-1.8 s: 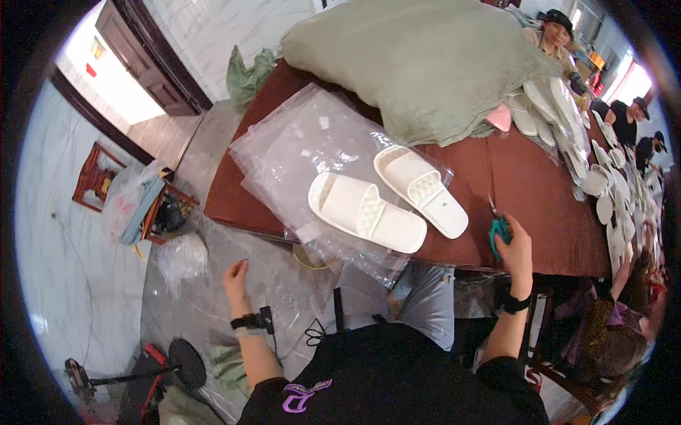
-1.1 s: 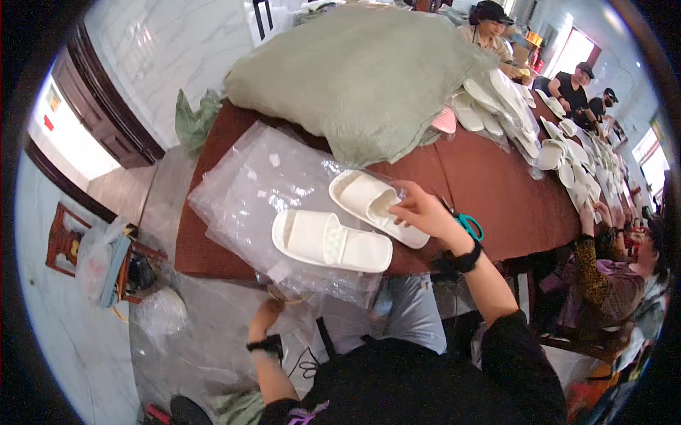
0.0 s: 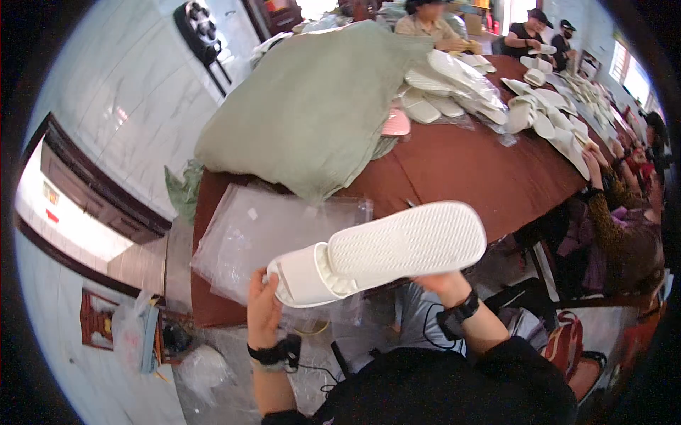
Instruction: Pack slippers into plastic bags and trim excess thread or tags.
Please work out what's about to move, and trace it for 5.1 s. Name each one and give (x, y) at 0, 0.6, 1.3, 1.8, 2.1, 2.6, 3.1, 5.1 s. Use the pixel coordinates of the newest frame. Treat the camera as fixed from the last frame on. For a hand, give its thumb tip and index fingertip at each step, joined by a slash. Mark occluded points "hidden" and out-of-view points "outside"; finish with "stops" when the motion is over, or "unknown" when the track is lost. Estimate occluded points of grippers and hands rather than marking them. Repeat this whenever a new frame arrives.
white slipper: (406, 243) (402, 299) (549, 113) hidden hidden hidden hidden hidden
white slipper: (314, 274) (338, 293) (519, 70) hidden hidden hidden hidden hidden
white slipper: hidden (480, 73) (480, 73) (458, 69) (457, 73) (480, 92) (380, 222) (476, 222)
white slipper: hidden hidden hidden (437, 88) (435, 90) (452, 124) (341, 259) (458, 262)
clear plastic bag: hidden (486, 84) (486, 84) (463, 84) (458, 87) (470, 104) (365, 229) (360, 240)
left hand: (272, 274)/(273, 266) (309, 286)/(318, 277) (306, 275)/(292, 258) (313, 282)/(300, 264) (316, 288)/(302, 269) (312, 281)/(298, 264) (273, 278)/(255, 268) (299, 273)/(284, 261)
right hand: (443, 233)/(418, 223) (432, 288)/(413, 274) (561, 143)/(550, 134) (468, 91)/(468, 77) (471, 93)/(467, 83) (497, 95)/(488, 99) (432, 171)/(430, 157) (460, 257)/(459, 254)

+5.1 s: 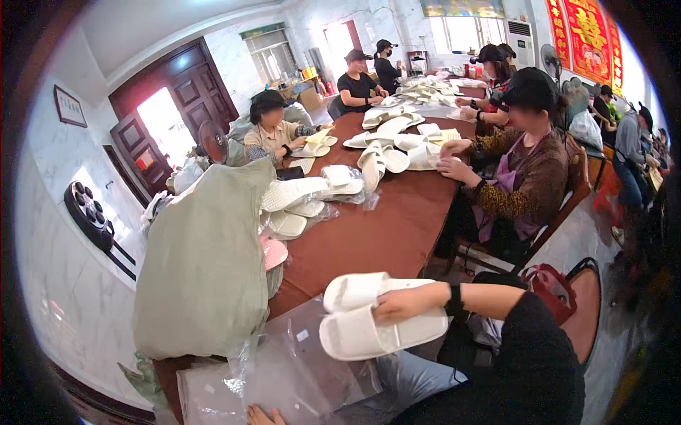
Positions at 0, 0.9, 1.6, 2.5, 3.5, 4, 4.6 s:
teal-handled scissors: (346, 316) (346, 316) (346, 316) (346, 316) (353, 323) (346, 393) (319, 400)
white slipper: (375, 290) (294, 367) (295, 371) (283, 363) (295, 361) stops
white slipper: (381, 330) (309, 407) (310, 407) (282, 398) (284, 400) stops
clear plastic bag: (298, 361) (240, 407) (229, 402) (220, 412) stops
left hand: (273, 410)/(256, 407) outside/(199, 422) (175, 373)/(167, 369) (260, 418)/(235, 408) (304, 376)/(304, 377) (294, 411)/(286, 407) outside
right hand: (381, 325)/(380, 322) (321, 397)/(307, 393) (321, 395)/(310, 390) (303, 391)/(285, 387) (366, 325)/(359, 310) (350, 394)/(336, 396) (313, 403)/(313, 409)

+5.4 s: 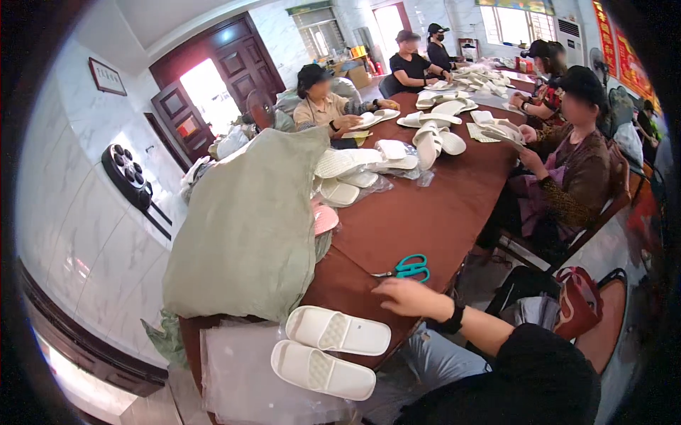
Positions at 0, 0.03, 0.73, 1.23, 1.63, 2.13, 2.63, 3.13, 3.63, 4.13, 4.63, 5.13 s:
white slipper: (338, 331) (338, 331) (335, 314) (388, 324) (393, 328) (399, 345) (401, 361) (392, 344) hidden hidden hidden hidden
white slipper: (322, 371) (322, 371) (322, 371) (305, 350) (285, 342) (313, 352) (320, 359) (327, 366) hidden hidden hidden hidden
white slipper: hidden hidden hidden hidden hidden hidden hidden hidden hidden hidden (406, 222) (373, 221)
white slipper: hidden hidden hidden hidden hidden hidden hidden hidden hidden hidden (382, 228) (364, 249)
clear plastic bag: (402, 160) (402, 160) (402, 160) (402, 160) (402, 160) (402, 160) (402, 160) (402, 160) (402, 160) (398, 164) (403, 244) (382, 247)
left hand: outside outside (276, 383)/(268, 373) (278, 351)/(268, 347) (287, 360)/(281, 352) (285, 382)/(285, 368) (324, 376)/(324, 364) (300, 383)/(298, 370) (310, 385)/(294, 377) stops
right hand: (389, 302)/(380, 288) (382, 309)/(371, 294) (335, 314)/(327, 310) (400, 331)/(385, 325) (406, 355)/(398, 332) (417, 353)/(400, 339) (409, 344)/(387, 347) (418, 332)/(403, 319) (410, 171)/(404, 169) (413, 186)/(417, 184) (406, 207)/(409, 198) (380, 203)/(379, 197)

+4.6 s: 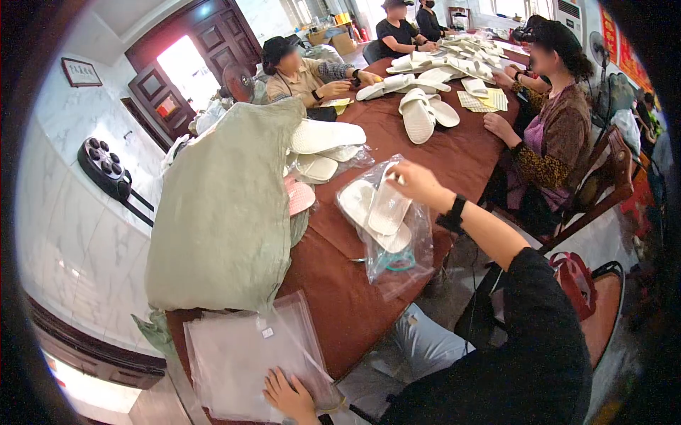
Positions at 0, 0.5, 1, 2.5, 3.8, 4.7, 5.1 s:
white slipper: (390, 202) (353, 204) (263, 343) (328, 342) (357, 360) (312, 350) (330, 344)
white slipper: (364, 209) (344, 234) (277, 373) (302, 378) (297, 385) (239, 353) (281, 353)
clear plastic bag: (387, 226) (363, 233) (286, 355) (318, 382) (325, 397) (226, 422) (240, 385)
left hand: (292, 378)/(277, 371) (296, 379)/(281, 373) (258, 404)/(249, 394) (271, 382)/(257, 372) (261, 382)/(248, 371) (227, 382)/(202, 370) (210, 395)/(188, 390)
right hand: (390, 186)/(394, 176) (360, 183)/(359, 176) (327, 343)/(317, 326) (377, 334)/(343, 329) (364, 358)/(349, 347) (332, 344)/(316, 324) (329, 350)/(317, 323)

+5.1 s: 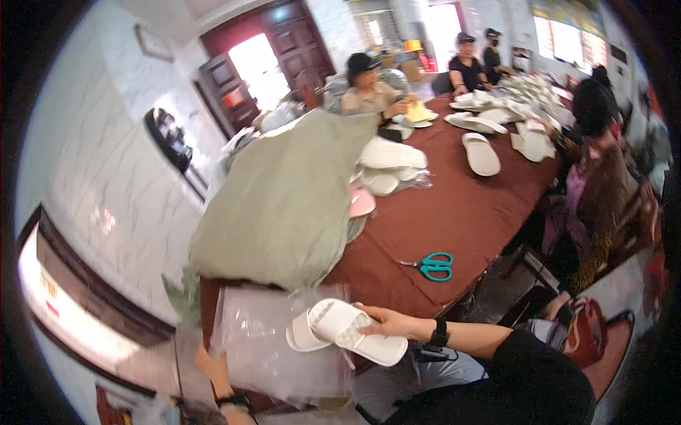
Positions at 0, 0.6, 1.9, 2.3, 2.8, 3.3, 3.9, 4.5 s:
teal-handled scissors: (430, 266) (430, 266) (387, 368) (369, 349) (369, 349) (374, 332) (408, 269) (422, 263)
white slipper: (356, 331) (371, 303) (369, 327) stops
white slipper: (306, 333) (321, 324) (308, 334) (309, 336) (313, 339) (313, 346) stops
left hand: (217, 362)/(196, 351) (342, 337)/(327, 318) (340, 344)/(336, 343) (326, 348)/(324, 348) (331, 346)/(323, 342) (214, 408)/(206, 404) outside (219, 414)/(207, 410)
right hand: (354, 337)/(348, 312) (380, 302)/(373, 282) (381, 361)/(370, 373) (360, 351)/(361, 362) (364, 345)/(355, 360) (362, 337)/(356, 338) (408, 279)/(412, 263) (366, 311)/(359, 291)

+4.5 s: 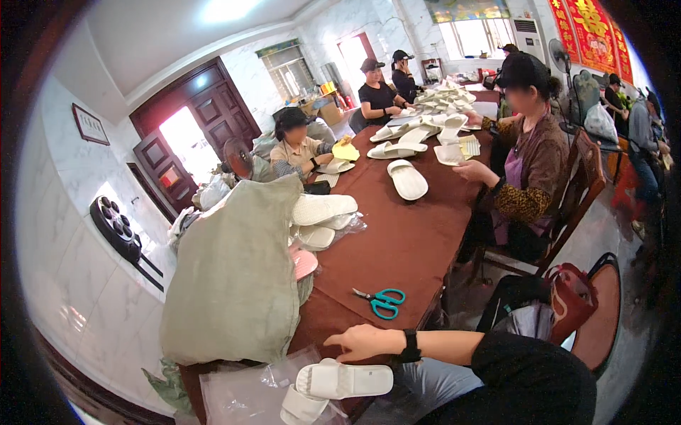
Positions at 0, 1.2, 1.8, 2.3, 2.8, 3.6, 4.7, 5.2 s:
white slipper: (344, 380) (358, 346) (373, 386) (389, 387) (403, 388) hidden hidden hidden
white slipper: (304, 405) (312, 389) (304, 410) (330, 412) (355, 411) hidden hidden hidden
bagged pink slippers: (303, 263) (303, 263) (303, 263) (303, 263) (303, 263) (300, 265) (294, 354) (301, 371)
left hand: outside (295, 414)/(288, 411) outside/(276, 420) unknown
right hand: (340, 361)/(328, 344) (358, 321)/(349, 321) (364, 363)/(354, 366) (373, 389)/(363, 398) (411, 365)/(401, 367) (309, 263)/(312, 267) (300, 377)/(291, 361) (350, 380)/(351, 363)

